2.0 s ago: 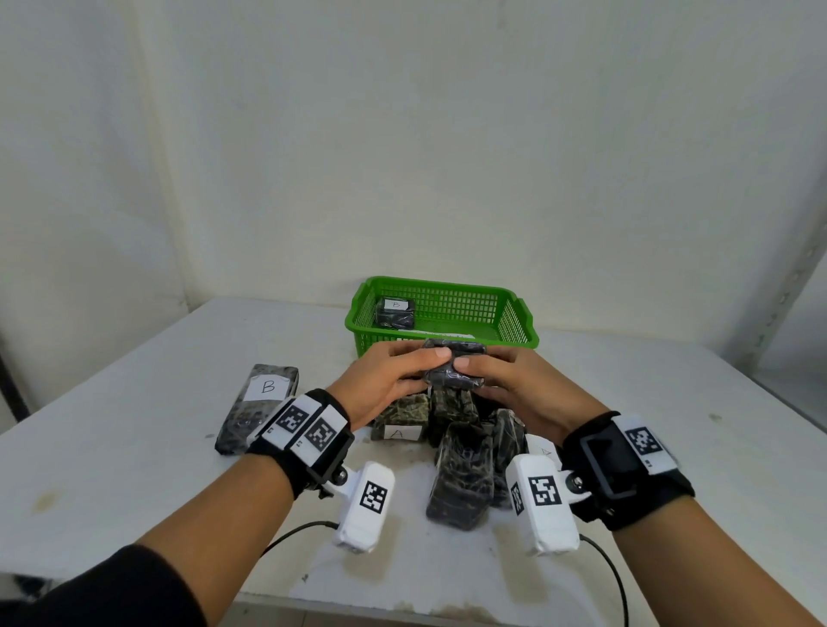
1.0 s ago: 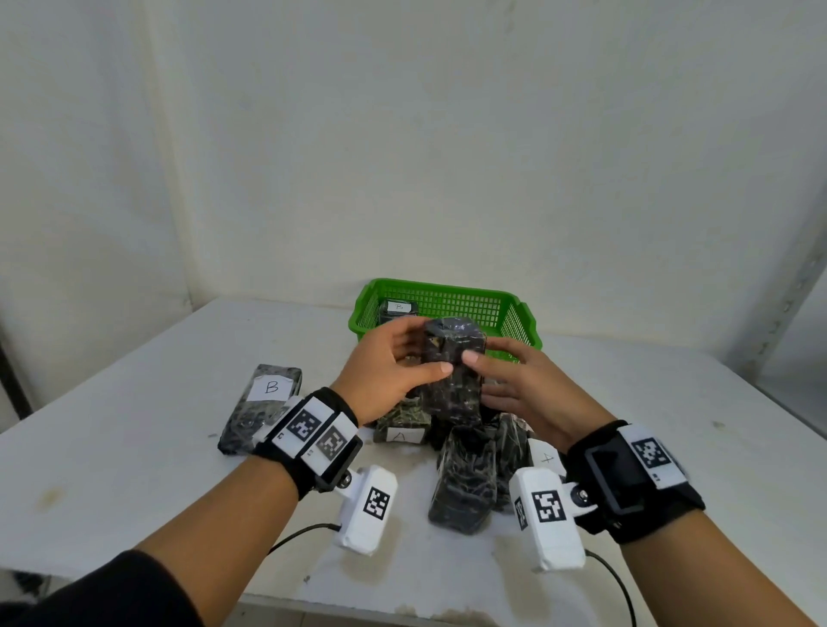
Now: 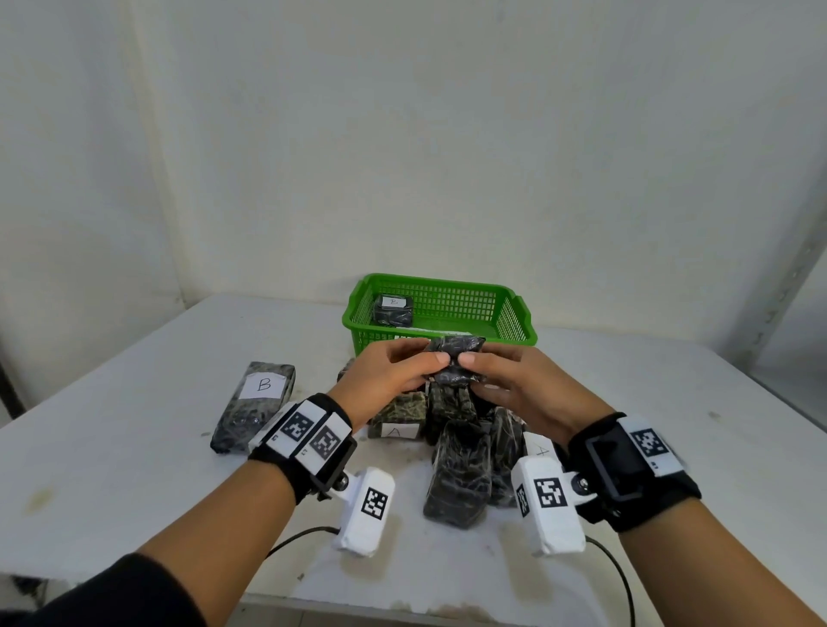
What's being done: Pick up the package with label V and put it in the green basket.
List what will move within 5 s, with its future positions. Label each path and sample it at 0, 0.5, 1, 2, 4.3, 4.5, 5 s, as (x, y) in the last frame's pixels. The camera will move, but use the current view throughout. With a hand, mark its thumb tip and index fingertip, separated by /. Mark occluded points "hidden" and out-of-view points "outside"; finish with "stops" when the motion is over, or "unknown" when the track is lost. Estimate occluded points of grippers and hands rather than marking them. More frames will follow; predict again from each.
dark wrapped package with cream label A: (455, 359) (457, 357) (457, 357) (466, 320) (437, 315) stops
left hand: (450, 360)/(448, 344) (452, 388)/(435, 333) (458, 385)/(426, 329) (443, 302)/(437, 298) (369, 288)/(361, 288) (368, 303)/(357, 300) (415, 221)/(395, 196)
right hand: (461, 359)/(450, 349) (457, 374)/(464, 334) (447, 362)/(453, 339) (474, 312)/(477, 321) (441, 308)/(459, 313) (448, 295)/(460, 305) (438, 244)/(465, 224)

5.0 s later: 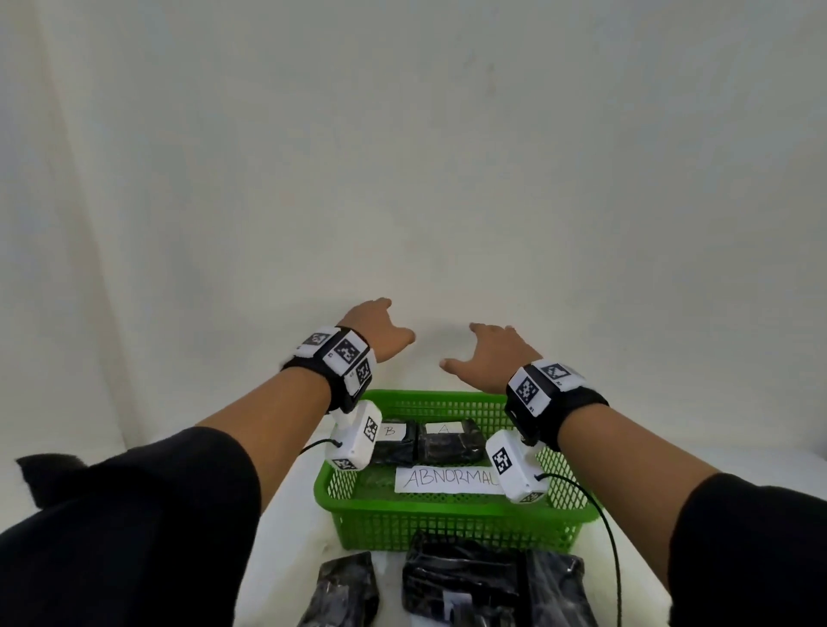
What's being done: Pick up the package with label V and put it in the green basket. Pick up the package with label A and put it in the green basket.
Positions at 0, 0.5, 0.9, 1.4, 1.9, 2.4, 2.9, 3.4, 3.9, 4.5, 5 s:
left hand: (409, 331)/(383, 298) (425, 417)/(393, 349) (450, 576)/(425, 471) outside outside/(427, 597) outside/(463, 590) outside/(485, 620) outside/(476, 605) outside/(475, 606) outside/(482, 609) outside/(473, 578)
right hand: (443, 358)/(475, 324) (454, 442)/(499, 371) (440, 594)/(494, 453) outside outside/(440, 583) outside/(486, 592) outside/(495, 601) outside/(495, 597) outside/(503, 599) outside/(510, 580) outside/(515, 577)

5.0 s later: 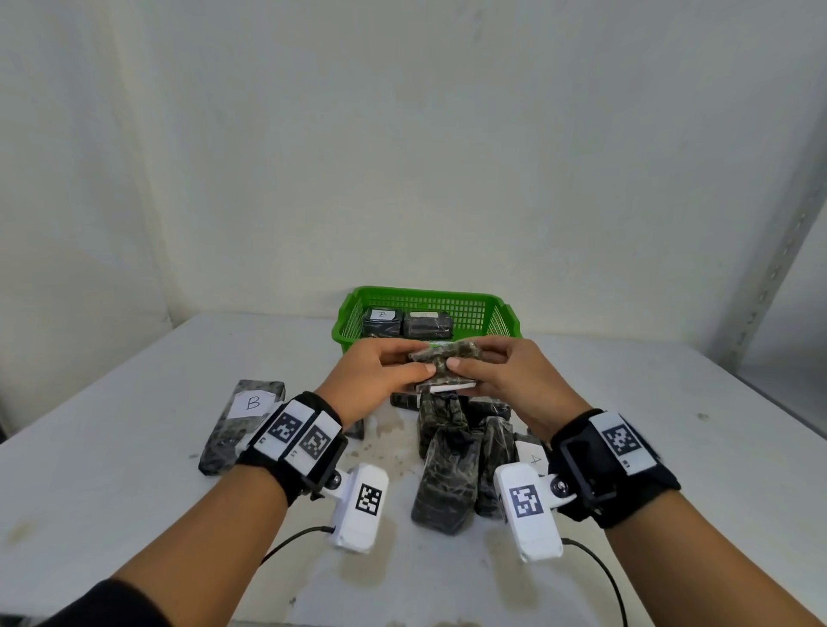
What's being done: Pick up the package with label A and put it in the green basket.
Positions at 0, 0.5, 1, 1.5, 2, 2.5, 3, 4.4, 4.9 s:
left hand: (433, 367)/(433, 343) (428, 367)/(428, 340) (433, 375)/(431, 343) (428, 384)/(430, 339) (440, 380)/(436, 342) (433, 374)/(429, 340) (424, 381)/(431, 335) (443, 390)/(443, 341) (462, 407)/(453, 336)
right hand: (447, 363)/(455, 349) (450, 373)/(456, 350) (444, 371)/(448, 348) (450, 355)/(441, 356) (439, 354)/(438, 350) (448, 359)/(447, 348) (456, 350)/(454, 351) (449, 365)/(446, 358) (450, 367)/(452, 341)

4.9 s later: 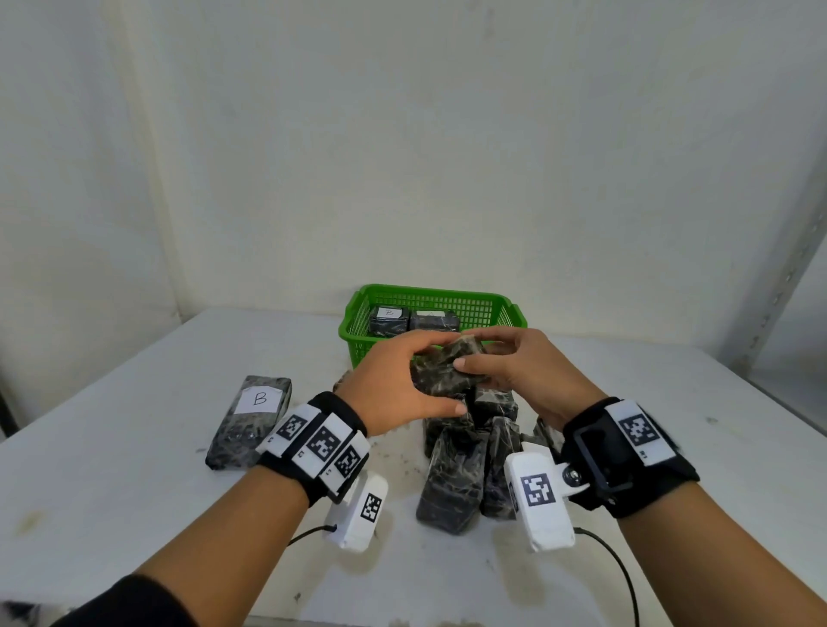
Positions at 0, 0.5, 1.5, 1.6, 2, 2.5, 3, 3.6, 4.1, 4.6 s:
olive mottled wrapped package with label A: (447, 367) (456, 366) (451, 354) (453, 356) (465, 352) (462, 355) (454, 350) (467, 360) (461, 357) (460, 358)
left hand: (468, 406)/(461, 335) (453, 382)/(445, 334) (457, 381)/(445, 331) (458, 383)/(447, 332) (464, 369)/(446, 316) (450, 386)/(443, 322) (457, 364)/(449, 321) (471, 378)/(467, 331) (467, 371)/(464, 326) (484, 376)/(471, 325)
right hand: (457, 366)/(459, 340) (463, 337)/(456, 347) (453, 358)/(444, 363) (453, 360)/(445, 363) (463, 347)/(460, 334) (472, 329)/(454, 353) (469, 354)/(458, 340) (463, 346)/(448, 350) (470, 344)/(457, 351) (479, 347)/(459, 351)

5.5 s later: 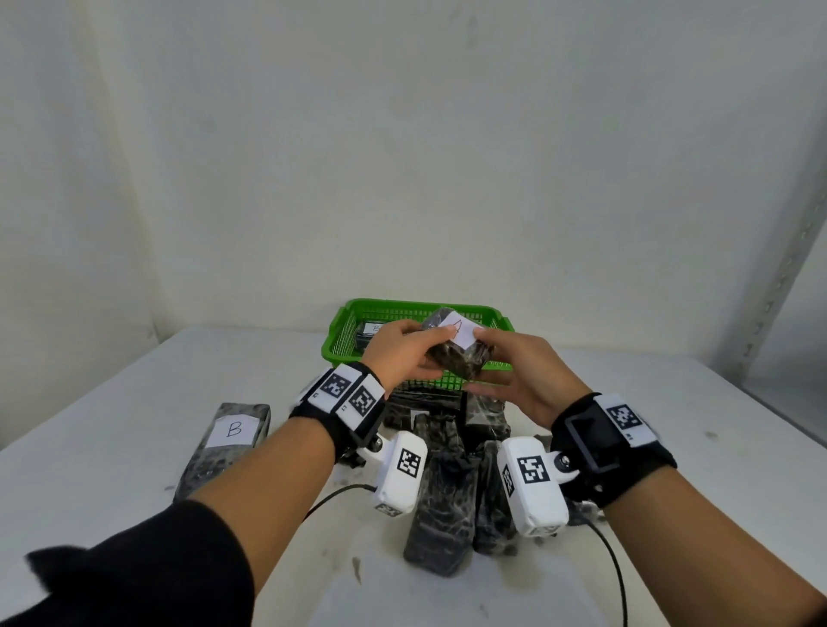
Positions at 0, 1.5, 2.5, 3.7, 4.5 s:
olive mottled wrapped package with label A: (456, 341) (371, 348) stops
left hand: (453, 327)/(440, 333) (338, 323)/(332, 332) (335, 327)/(327, 340) (389, 334)/(380, 301) (522, 490)/(516, 414)
right hand: (474, 332)/(462, 338) (380, 340)/(384, 341) (378, 348)/(383, 347) (403, 338)/(431, 290) (540, 499)/(531, 408)

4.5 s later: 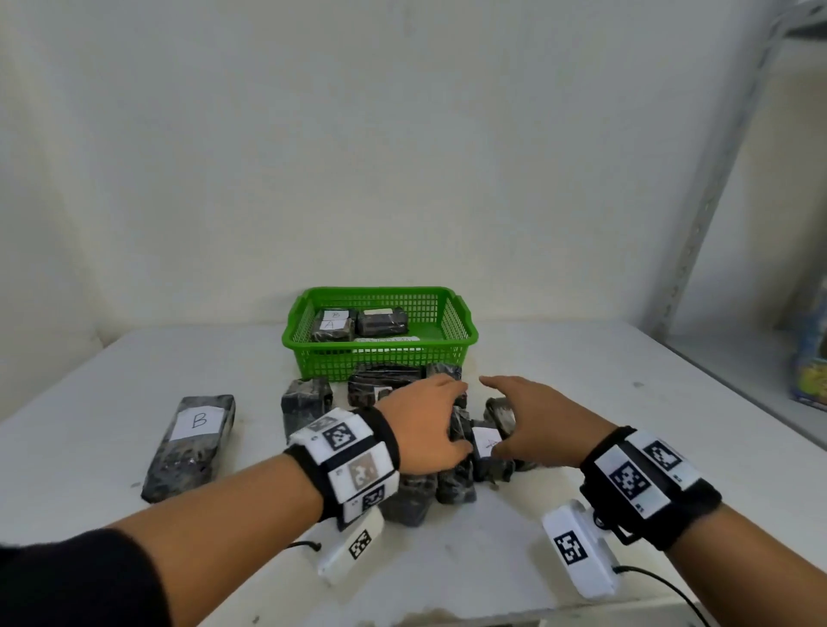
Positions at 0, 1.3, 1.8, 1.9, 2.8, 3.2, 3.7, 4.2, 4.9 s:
flat black package with white label A: (488, 449) (494, 394) (456, 376) (445, 375) (420, 378) (422, 377) (423, 378) (425, 370) (437, 361)
left hand: (477, 443)/(470, 379) (486, 410)/(488, 372) (440, 379)/(447, 355) (431, 376)/(438, 351) (404, 376)/(411, 359) (405, 381)/(410, 363) (405, 383)/(415, 350) (408, 396)/(412, 345) (418, 393)/(420, 338)
right hand: (494, 451)/(483, 374) (505, 421)/(496, 379) (458, 380)/(459, 360) (446, 382)/(449, 357) (423, 372)/(426, 363) (420, 389)/(428, 369) (424, 379)/(431, 361) (438, 360)/(432, 361) (433, 365)/(434, 347)

